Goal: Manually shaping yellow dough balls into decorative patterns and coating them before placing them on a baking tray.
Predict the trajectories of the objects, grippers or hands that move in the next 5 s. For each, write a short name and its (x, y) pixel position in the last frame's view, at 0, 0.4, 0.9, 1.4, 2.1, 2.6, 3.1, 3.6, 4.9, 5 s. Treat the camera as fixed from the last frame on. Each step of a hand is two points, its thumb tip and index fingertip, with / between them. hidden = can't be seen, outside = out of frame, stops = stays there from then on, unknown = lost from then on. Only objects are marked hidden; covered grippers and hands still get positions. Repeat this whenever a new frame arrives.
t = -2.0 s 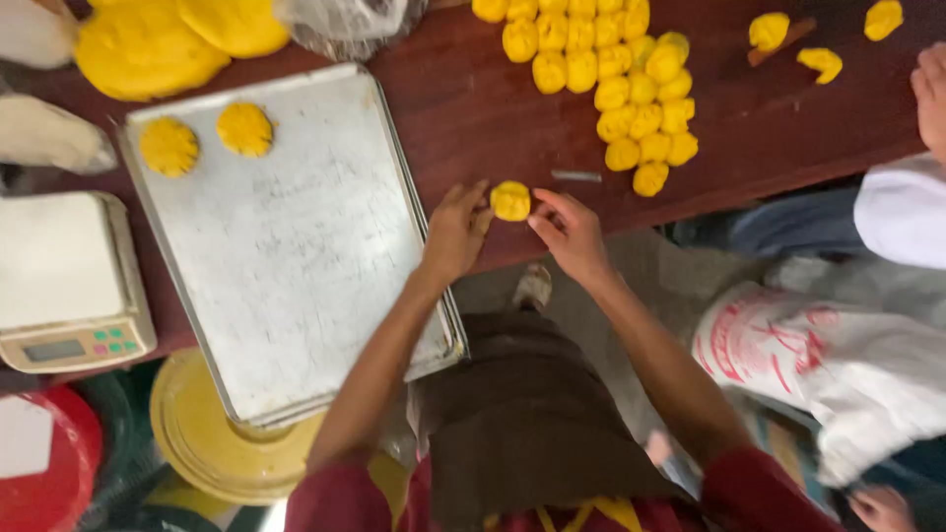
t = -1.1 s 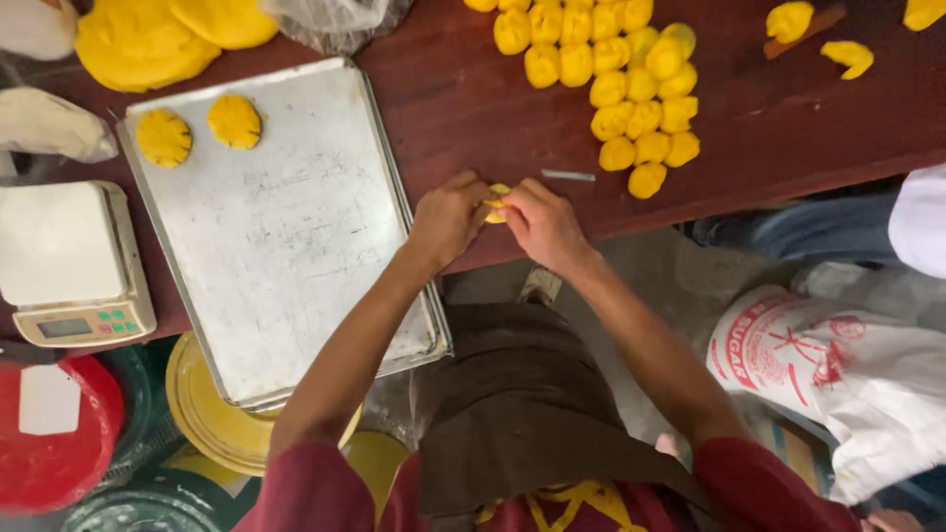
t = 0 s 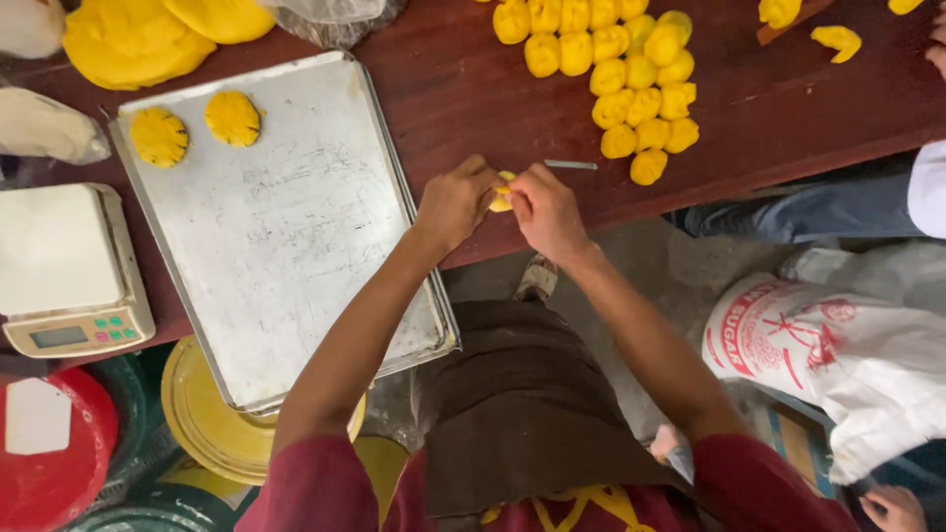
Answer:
yellow dough piece: (503, 192) (505, 191) (506, 191) (502, 185) (512, 194) (518, 199) (520, 224) (475, 217) (489, 194) (489, 189)
thin metal blade: (571, 164) (571, 164) (571, 164) (571, 164) (571, 164) (571, 164) (571, 164) (571, 164) (571, 164) (572, 198)
left hand: (495, 191)/(498, 183) (497, 186)/(502, 179) (502, 192)/(503, 180) (486, 183)/(496, 157) (425, 252)/(421, 223) (518, 198)/(518, 178) (515, 229)/(513, 200) (473, 217)/(474, 187) (517, 243)/(495, 188) (527, 237)/(503, 183)
right hand: (509, 192)/(513, 186) (515, 186)/(516, 182) (514, 194)/(520, 183) (517, 192)/(520, 180) (422, 160)/(445, 94) (622, 170)/(600, 148) (536, 225)/(529, 202) (523, 187)/(517, 181) (560, 235)/(574, 192) (566, 239)/(579, 196)

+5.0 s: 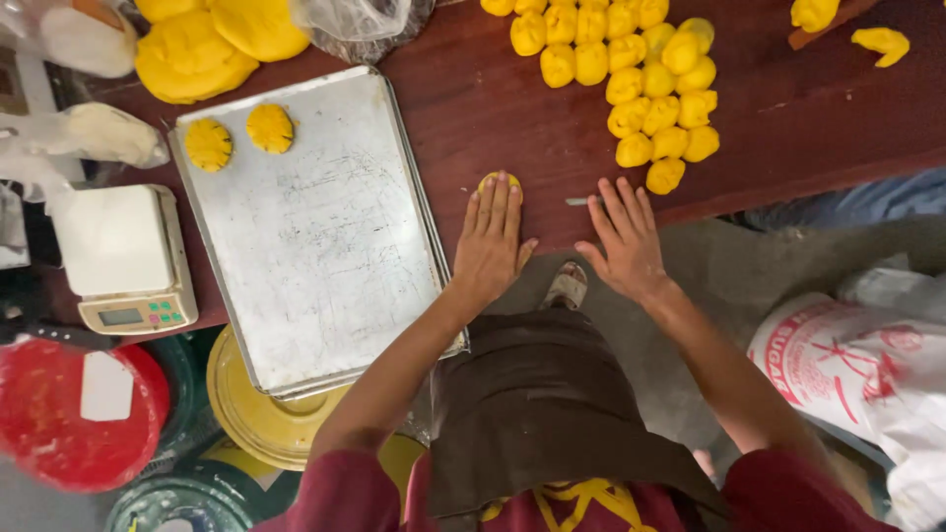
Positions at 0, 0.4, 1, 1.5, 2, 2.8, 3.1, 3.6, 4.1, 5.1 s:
yellow dough piece: (500, 191) (513, 194) (508, 201) (550, 228) (537, 226) (569, 246) (535, 240) (507, 221) (539, 252) (538, 245)
thin metal blade: (584, 201) (603, 232) (590, 236) (594, 242) (562, 245) (618, 244) (608, 253) (594, 254) (573, 261) (607, 245)
left hand: (537, 238)/(514, 185) (552, 238)/(532, 184) (507, 205)/(498, 182) (554, 231)/(544, 192) (542, 228)/(546, 194) (582, 254)/(581, 197) (545, 244)/(556, 216) (513, 220)/(523, 193) (552, 254)/(549, 204) (544, 243)/(555, 218)
right hand: (578, 242)/(592, 199) (605, 250)/(608, 226) (600, 250)/(595, 237) (595, 241)/(600, 234) (585, 243)/(579, 240) (638, 242)/(630, 242) (626, 249)/(623, 247) (611, 245)/(605, 240) (589, 254)/(588, 256) (621, 241)/(615, 241)

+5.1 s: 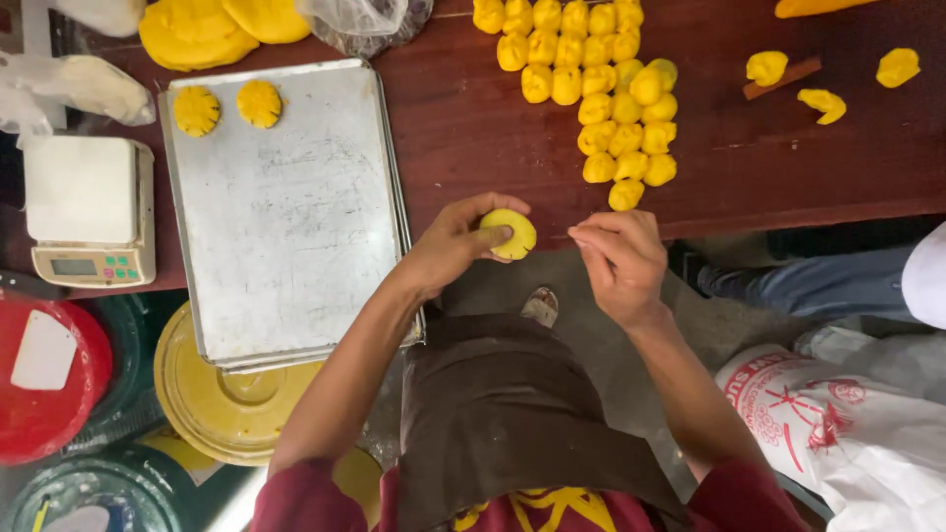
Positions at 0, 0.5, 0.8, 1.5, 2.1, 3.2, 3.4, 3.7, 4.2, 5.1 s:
yellow dough piece: (507, 235) (477, 226) (486, 230) (487, 232) (496, 235) (439, 210) (457, 209) (498, 224) (482, 213) (457, 508)
thin metal blade: (568, 236) (533, 231) (509, 232) (504, 235) (529, 239) (503, 204) (521, 177) (509, 185) stops
left hand: (512, 233)/(525, 212) (477, 225)/(490, 193) (491, 227)/(507, 198) (492, 232)/(505, 199) (506, 242)/(518, 201) (433, 210)/(447, 176) (453, 209)/(457, 177) (496, 223)/(498, 197) (471, 210)/(481, 186) (455, 483)/(469, 473)
right hand: (582, 236)/(576, 234) (545, 232)/(534, 225) (527, 236)/(515, 229) (521, 232)/(514, 231) (542, 237)/(536, 234) (509, 211)/(509, 200) (525, 192)/(530, 177) (508, 235)/(510, 217) (484, 220)/(493, 204) (451, 514)/(466, 500)

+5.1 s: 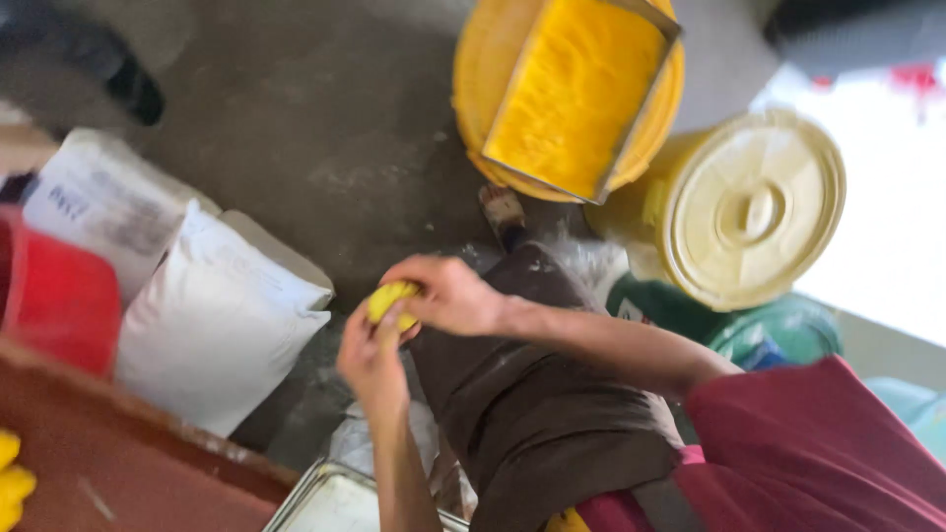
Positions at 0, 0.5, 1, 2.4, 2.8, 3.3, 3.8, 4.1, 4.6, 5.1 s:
yellow dough piece: (392, 304) (699, 167) (605, 88) (635, 109) (643, 142) (655, 143) (669, 149) (645, 131) (618, 152) (385, 252)
left hand: (376, 317)/(367, 299) (613, 175)/(609, 148) (559, 200)/(554, 181) (588, 174)/(576, 154) (584, 155)/(569, 137) (596, 163)/(598, 143) (651, 120)/(649, 115) (650, 112)/(654, 96) (559, 194)/(538, 163) (334, 273)/(363, 239)
right hand: (395, 313)/(384, 295) (690, 179)/(695, 167) (590, 143)/(599, 117) (697, 97)/(653, 93) (677, 132)/(645, 129) (693, 136)/(666, 133) (725, 146)/(688, 137) (697, 117)/(648, 119) (667, 125)/(621, 132) (375, 214)/(350, 245)

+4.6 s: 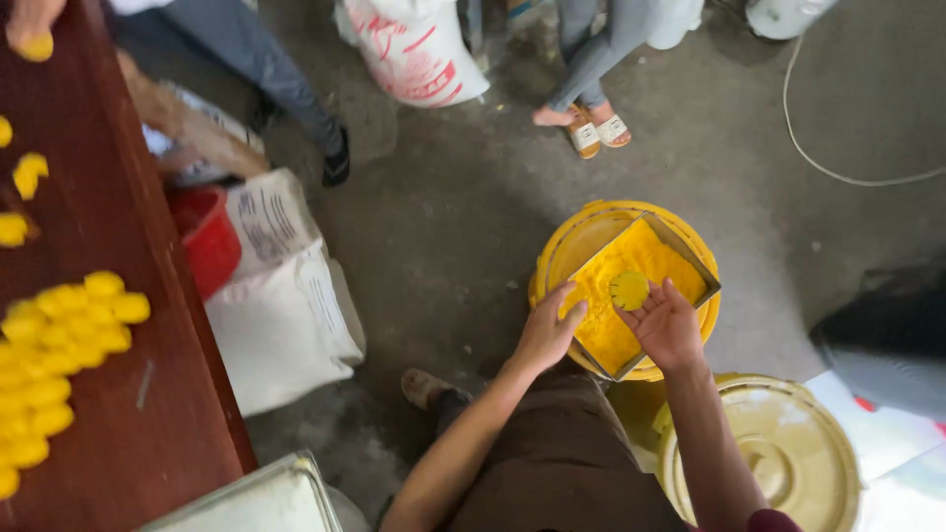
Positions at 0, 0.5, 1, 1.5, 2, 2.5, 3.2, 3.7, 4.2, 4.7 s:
yellow dough piece: (630, 290) (450, 304) (269, 466) outside outside outside outside stops
left hand: (581, 303)/(570, 281) (414, 304)/(438, 291) (245, 498)/(252, 473) outside outside outside outside outside outside (52, 400)/(28, 403)
right hand: (665, 277)/(632, 274) (460, 267)/(432, 288) (230, 465)/(240, 465) outside outside outside (147, 419)/(104, 398) outside outside (146, 409)/(106, 382)

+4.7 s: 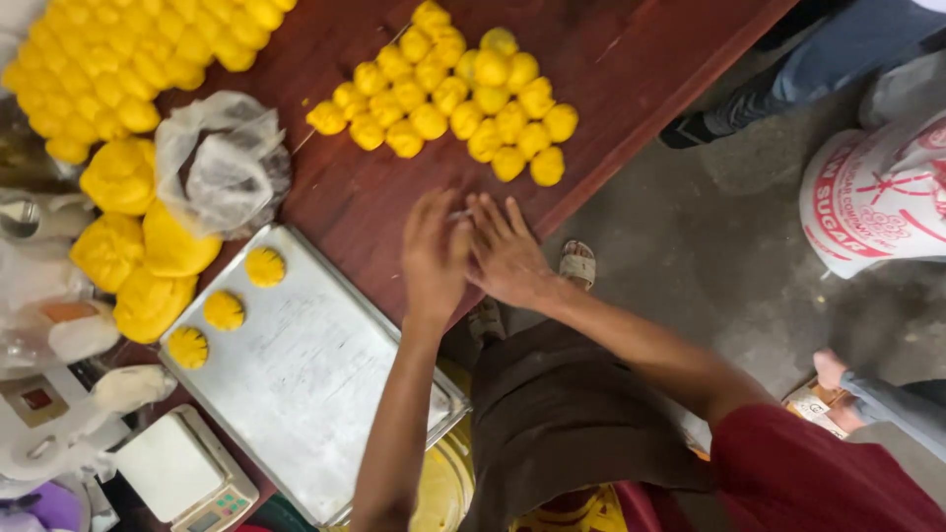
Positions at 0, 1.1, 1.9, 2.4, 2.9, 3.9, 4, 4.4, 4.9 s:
yellow dough piece: (507, 163) (507, 163) (451, 260) (452, 264) (446, 256) (444, 257) (446, 257) (440, 260) (436, 264)
left hand: (455, 221)/(442, 193) (394, 281)/(392, 257) (438, 283)/(425, 260) (429, 292)/(410, 267) (430, 268)/(423, 250) (437, 267)/(431, 248) (438, 266)/(434, 255) stops
right hand: (458, 268)/(468, 211) (463, 271)/(460, 238) (449, 272)/(443, 269) (455, 268)/(444, 257) (446, 261)/(436, 244) (453, 261)/(441, 247) (452, 255)/(449, 250) (447, 258)/(443, 254) (447, 257)/(443, 256)

